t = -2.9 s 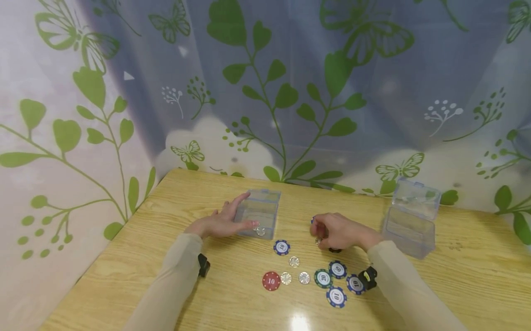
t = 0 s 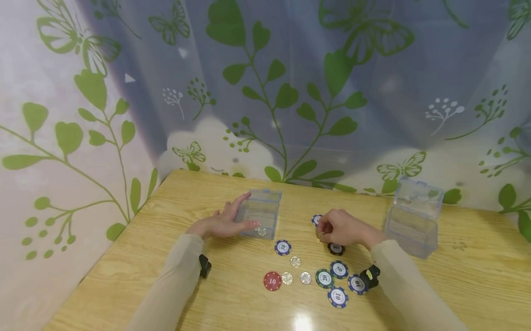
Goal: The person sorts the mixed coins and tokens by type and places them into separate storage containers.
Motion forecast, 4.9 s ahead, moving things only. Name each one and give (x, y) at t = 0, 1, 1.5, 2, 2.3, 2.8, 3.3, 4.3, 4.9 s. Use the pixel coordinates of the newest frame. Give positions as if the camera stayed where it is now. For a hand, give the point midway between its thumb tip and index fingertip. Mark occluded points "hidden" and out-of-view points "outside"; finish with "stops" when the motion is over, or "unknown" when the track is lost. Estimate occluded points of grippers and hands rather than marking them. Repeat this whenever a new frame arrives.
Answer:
silver coin: (319, 236) (312, 227) (297, 219) (279, 212) (270, 213) (263, 214) (264, 218) (266, 223) (266, 223)
right hand: (319, 234) (312, 227) (298, 219) (279, 213) (271, 211) (265, 213) (265, 215) (289, 234) (297, 252)

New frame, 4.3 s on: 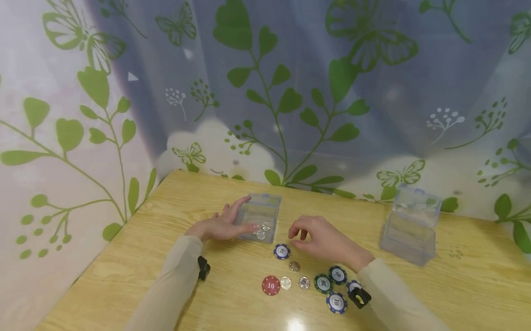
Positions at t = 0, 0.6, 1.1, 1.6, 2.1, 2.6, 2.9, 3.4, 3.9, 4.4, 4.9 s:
silver coin: (295, 266) (295, 266) (293, 265) (290, 263) (291, 262) (293, 262) (294, 263) (295, 261) (295, 248) (286, 230) (273, 222)
right hand: (290, 238) (297, 257) (291, 261) (291, 259) (292, 260) (293, 261) (296, 264) (298, 261) (297, 248) (290, 231) (276, 221)

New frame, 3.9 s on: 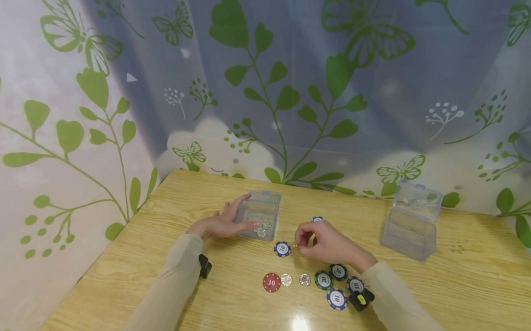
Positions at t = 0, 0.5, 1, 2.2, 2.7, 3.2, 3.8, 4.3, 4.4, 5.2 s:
silver coin: (295, 246) (286, 228) (273, 220) (263, 219) (264, 224) hidden hidden hidden hidden hidden
right hand: (297, 245) (290, 229) (276, 219) (267, 218) (267, 217) (279, 221) (292, 255) (298, 271) (298, 273) (297, 276)

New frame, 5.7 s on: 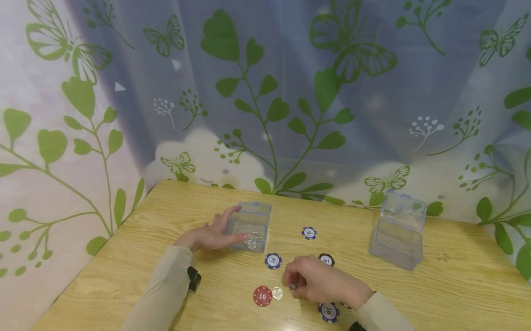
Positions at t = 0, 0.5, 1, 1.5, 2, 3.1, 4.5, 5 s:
silver coin: (293, 287) (293, 287) (292, 288) (290, 287) (291, 274) (285, 232) (258, 227) (257, 232)
right hand: (288, 285) (290, 285) (289, 284) (292, 281) (294, 271) (286, 229) (259, 224) (258, 225)

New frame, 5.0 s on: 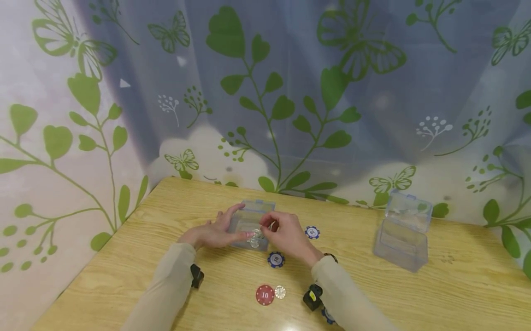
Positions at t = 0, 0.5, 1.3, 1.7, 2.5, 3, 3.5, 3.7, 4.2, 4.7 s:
silver coin: (261, 231) (259, 244) stops
pale gold coin: (280, 291) (280, 291) (280, 291) (279, 294) (279, 292) (279, 289) (277, 288) (271, 282) (284, 277) (285, 273)
right hand: (261, 224) (272, 243) (281, 287) (280, 288) (278, 287) (277, 286) (279, 281) (278, 281) (285, 275) (286, 269)

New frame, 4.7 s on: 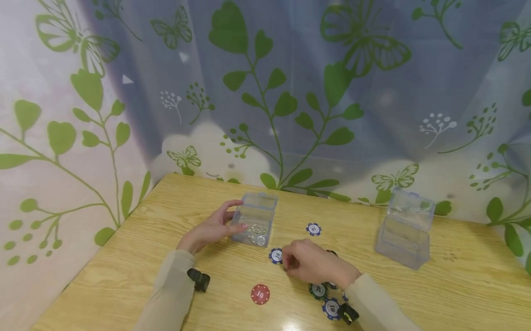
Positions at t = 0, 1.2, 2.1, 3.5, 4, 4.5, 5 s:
pale gold coin: (286, 269) (288, 268) (287, 252) (261, 226) (261, 228) stops
right hand: (288, 265) (288, 265) (286, 247) (262, 223) (263, 225) (276, 238) (282, 250)

